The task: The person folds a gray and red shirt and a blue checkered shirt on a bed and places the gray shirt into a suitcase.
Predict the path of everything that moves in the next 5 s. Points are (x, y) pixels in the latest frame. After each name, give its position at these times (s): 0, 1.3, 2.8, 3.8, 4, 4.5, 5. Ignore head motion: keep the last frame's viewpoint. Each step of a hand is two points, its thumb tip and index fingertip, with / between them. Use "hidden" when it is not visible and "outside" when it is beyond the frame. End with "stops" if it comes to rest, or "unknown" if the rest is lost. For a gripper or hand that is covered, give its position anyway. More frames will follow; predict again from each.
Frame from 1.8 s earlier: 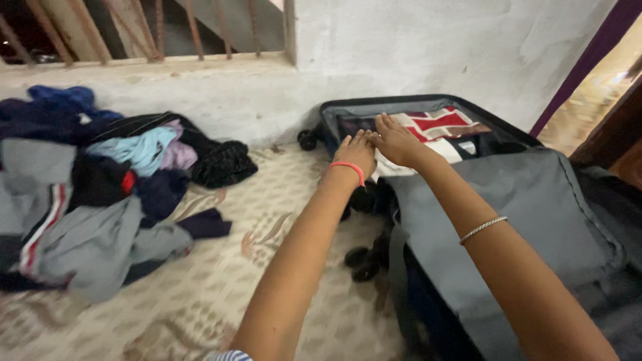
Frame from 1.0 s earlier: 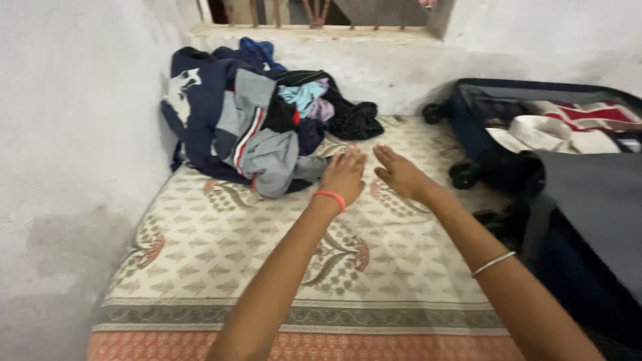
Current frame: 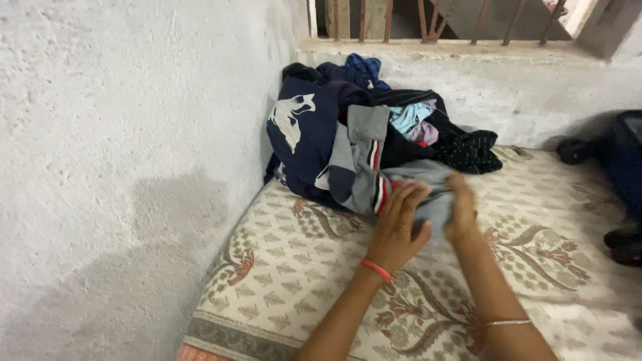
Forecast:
gray long-sleeved shirt with red and navy panels: (391, 180) (470, 247) (445, 261) (445, 261) (445, 261) (445, 261) (458, 254)
heap of mostly navy and black clothes: (356, 120) (356, 120) (356, 120) (368, 128) (367, 129) (359, 122) (355, 120)
left hand: (428, 222)/(425, 188) (448, 253)/(433, 247) (340, 218)/(327, 154) (348, 124)/(344, 91) (347, 126)/(342, 92) (360, 145)/(350, 108) (425, 238)/(412, 219)
right hand: (452, 186)/(448, 183) (521, 218)/(512, 198) (405, 206)/(423, 146) (363, 133)/(351, 104) (366, 134)/(352, 106) (398, 158)/(397, 131) (513, 232)/(505, 232)

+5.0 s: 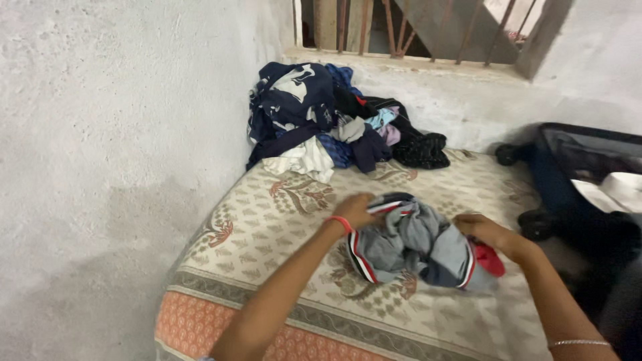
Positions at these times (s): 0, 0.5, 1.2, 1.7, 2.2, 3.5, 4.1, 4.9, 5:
gray long-sleeved shirt with red and navy panels: (416, 244) (399, 232) (442, 203) (394, 208) (416, 205) (424, 211) (414, 223) (507, 232) (503, 238)
left hand: (383, 222)/(375, 208) (328, 200)/(340, 166) (317, 187)/(334, 176) (351, 199)/(347, 176) (363, 169)/(363, 174) (389, 193)/(388, 170) (456, 178)/(445, 166) (540, 205)/(532, 186) (484, 244)/(486, 210)
right hand: (455, 219)/(451, 221) (459, 194)/(458, 192) (581, 191)/(584, 183) (494, 212)/(507, 186) (565, 180)/(553, 195) (523, 168)/(518, 173) (437, 188)/(448, 159) (585, 205)/(585, 172) (640, 216)/(634, 188)

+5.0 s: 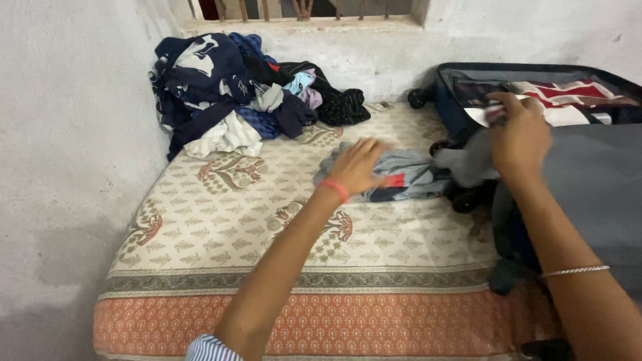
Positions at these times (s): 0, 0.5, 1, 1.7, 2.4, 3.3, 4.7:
gray long-sleeved shirt with red and navy panels: (411, 172) (375, 172) (398, 154) (381, 190) (328, 105) (325, 189) (317, 191)
left hand: (391, 180)/(388, 149) (333, 154)/(331, 142) (334, 157)/(325, 146) (350, 196)/(348, 184) (242, 93)/(246, 85) (216, 248)/(225, 224) (210, 130)/(208, 118)
right hand: (496, 126)/(489, 103) (419, 149)/(428, 144) (503, 109)/(516, 111) (402, 178)/(408, 172) (409, 90)/(415, 88) (425, 244)/(420, 230) (288, 150)/(292, 135)

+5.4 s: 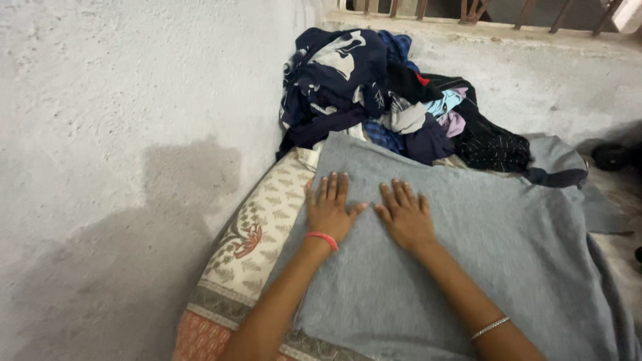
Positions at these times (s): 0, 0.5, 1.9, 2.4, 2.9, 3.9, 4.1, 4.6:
gray long-sleeved shirt with red and navy panels: (441, 261) (461, 259) (398, 246) (401, 246) (395, 247) (419, 256) (424, 247) (430, 253)
left hand: (364, 205)/(343, 174) (314, 216)/(305, 197) (589, 239)/(611, 239) (524, 220)/(542, 214) (531, 200)/(527, 197) (605, 234)/(615, 235) (641, 221)/outside outside
right hand: (378, 208)/(384, 185) (353, 236)/(356, 205) (586, 286)/(595, 298) (598, 308)/(622, 300) (545, 312)/(548, 297) outside outside outside

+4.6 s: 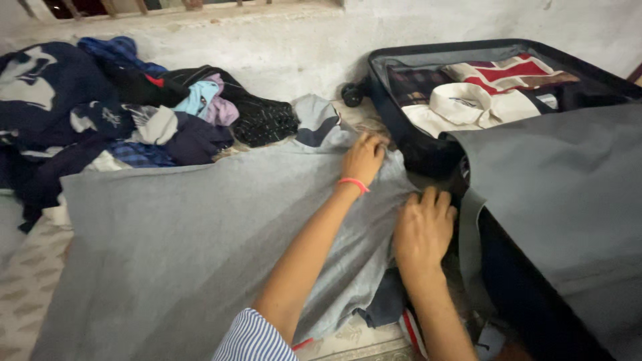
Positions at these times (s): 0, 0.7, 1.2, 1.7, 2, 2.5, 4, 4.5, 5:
gray long-sleeved shirt with red and navy panels: (241, 241) (257, 244) (257, 244) (233, 242) (251, 229) (252, 211) (254, 211) (255, 215) (246, 216)
left hand: (382, 147)/(384, 141) (257, 231)/(248, 210) (195, 311)/(193, 282) outside/(234, 323) outside/(70, 359) (22, 316)/(25, 304) (182, 307)/(179, 271) (211, 296)/(207, 258) (316, 276)/(313, 237)
right hand: (405, 208)/(416, 207) (306, 233)/(313, 221) (287, 324)/(283, 286) (272, 349)/(276, 333) (275, 291)/(281, 288) (281, 250)/(286, 247) (216, 262)/(225, 254) (262, 260)/(268, 251) (355, 304)/(389, 286)

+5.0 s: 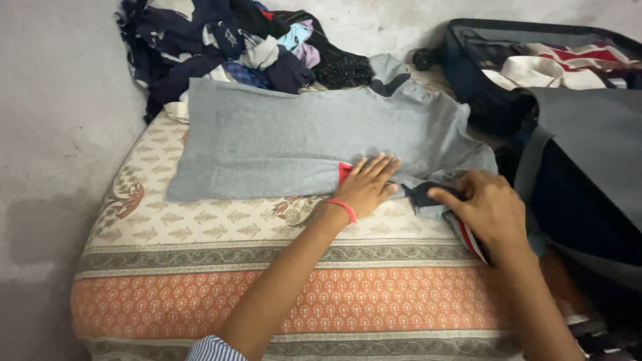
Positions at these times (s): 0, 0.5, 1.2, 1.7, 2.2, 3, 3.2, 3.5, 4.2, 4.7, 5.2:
gray long-sleeved shirt with red and navy panels: (331, 145) (323, 137) (319, 140) (330, 138) (327, 139) (325, 150) (325, 150) (335, 147) (336, 133) (334, 139) (331, 141)
left hand: (396, 188)/(397, 160) (396, 185)/(395, 142) (396, 186)/(392, 155) (382, 180)/(381, 155) (389, 189)/(383, 158) (424, 99)/(418, 84) (429, 90)/(422, 86) (357, 57)/(351, 58) (276, 122)/(276, 118) (268, 134)/(258, 123) (234, 147)/(224, 126)
right hand: (435, 201)/(464, 193) (477, 147)/(474, 146) (454, 140)/(457, 136) (485, 139)/(501, 135) (483, 139)/(489, 127) (417, 137)/(413, 131) (415, 143)/(408, 133) (397, 147)/(399, 125) (439, 132)/(414, 137) (421, 137)/(407, 139) (433, 145)/(425, 149)

